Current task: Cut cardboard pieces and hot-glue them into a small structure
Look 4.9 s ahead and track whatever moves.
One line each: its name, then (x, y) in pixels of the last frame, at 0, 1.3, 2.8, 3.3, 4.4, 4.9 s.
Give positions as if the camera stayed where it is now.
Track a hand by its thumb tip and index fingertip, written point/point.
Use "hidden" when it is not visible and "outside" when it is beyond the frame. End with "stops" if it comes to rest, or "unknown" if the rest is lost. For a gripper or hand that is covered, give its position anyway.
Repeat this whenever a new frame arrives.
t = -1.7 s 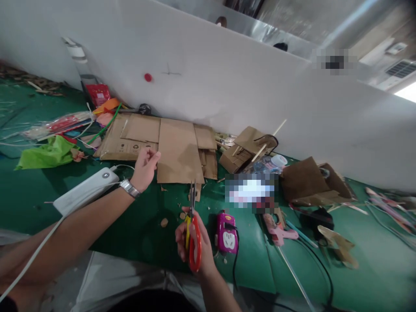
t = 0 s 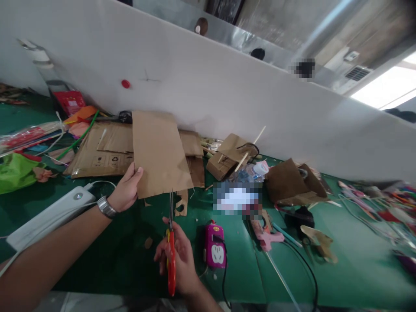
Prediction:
red and yellow scissors: (171, 244) (166, 252) (166, 249) (165, 248) stops
left hand: (146, 166)/(147, 159) (144, 176)/(142, 158) (151, 182)/(146, 163) (151, 181)/(147, 162) (152, 183)/(148, 163) (152, 185)/(150, 165)
right hand: (166, 240)/(164, 219) (157, 253)/(159, 235) (157, 249)/(158, 233) stops

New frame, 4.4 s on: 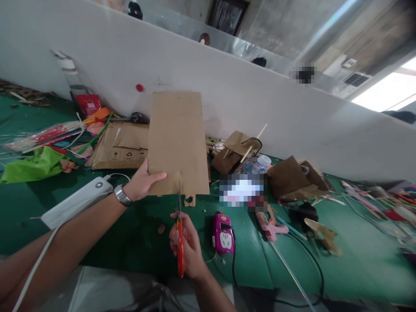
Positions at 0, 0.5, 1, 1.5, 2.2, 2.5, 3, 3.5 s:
red and yellow scissors: (180, 229) (177, 229) (179, 230) (177, 229) (177, 230) (178, 230) (178, 234) (179, 237)
left hand: (167, 174)/(162, 157) (167, 174)/(163, 158) (168, 176)/(163, 160) (168, 176)/(164, 160) (169, 177)/(164, 161) (169, 178)/(163, 161) stops
right hand: (174, 228)/(172, 218) (170, 229)/(170, 218) (172, 234)/(169, 220) (172, 225)/(174, 221) (172, 226)/(173, 225) (172, 228)/(173, 227) unknown

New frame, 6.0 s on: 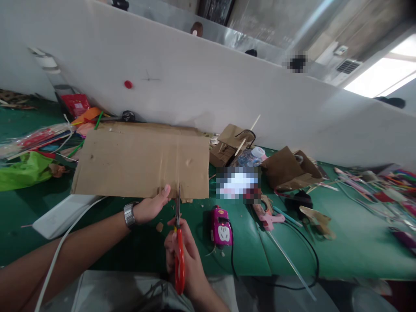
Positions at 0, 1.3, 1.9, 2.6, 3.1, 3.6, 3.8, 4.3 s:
left hand: (168, 185)/(182, 196) (173, 186)/(176, 202) stops

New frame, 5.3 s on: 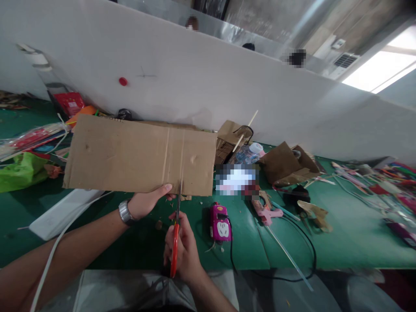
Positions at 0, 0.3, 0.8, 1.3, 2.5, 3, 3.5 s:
left hand: (172, 183)/(172, 198) (172, 183)/(172, 197) (172, 182)/(172, 197) (175, 187)/(173, 203) (176, 189)/(173, 205) (176, 189)/(173, 205) (178, 191)/(174, 208)
right hand: (169, 225)/(170, 219) (169, 223)/(168, 220) (170, 222)/(166, 220) (172, 226)/(169, 220) (170, 220)/(168, 212) (172, 213)/(166, 215) (172, 214)/(168, 209)

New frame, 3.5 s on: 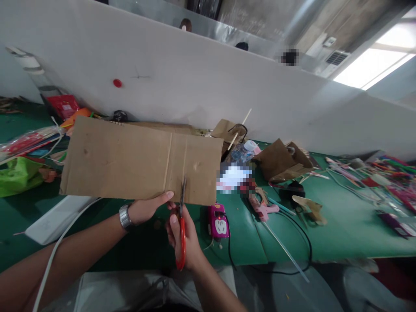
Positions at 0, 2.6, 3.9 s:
red and yellow scissors: (181, 223) (176, 214) (179, 213)

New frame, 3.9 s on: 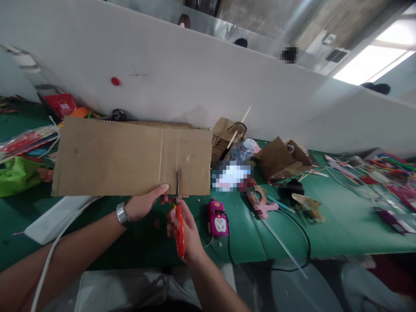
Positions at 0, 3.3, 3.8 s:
red and yellow scissors: (179, 211) (184, 227) (184, 227)
left hand: (167, 183)/(163, 201) (159, 188)/(165, 194) (157, 184)/(166, 190)
right hand: (172, 208)/(170, 204) (181, 221)/(174, 216) (179, 223)/(173, 216)

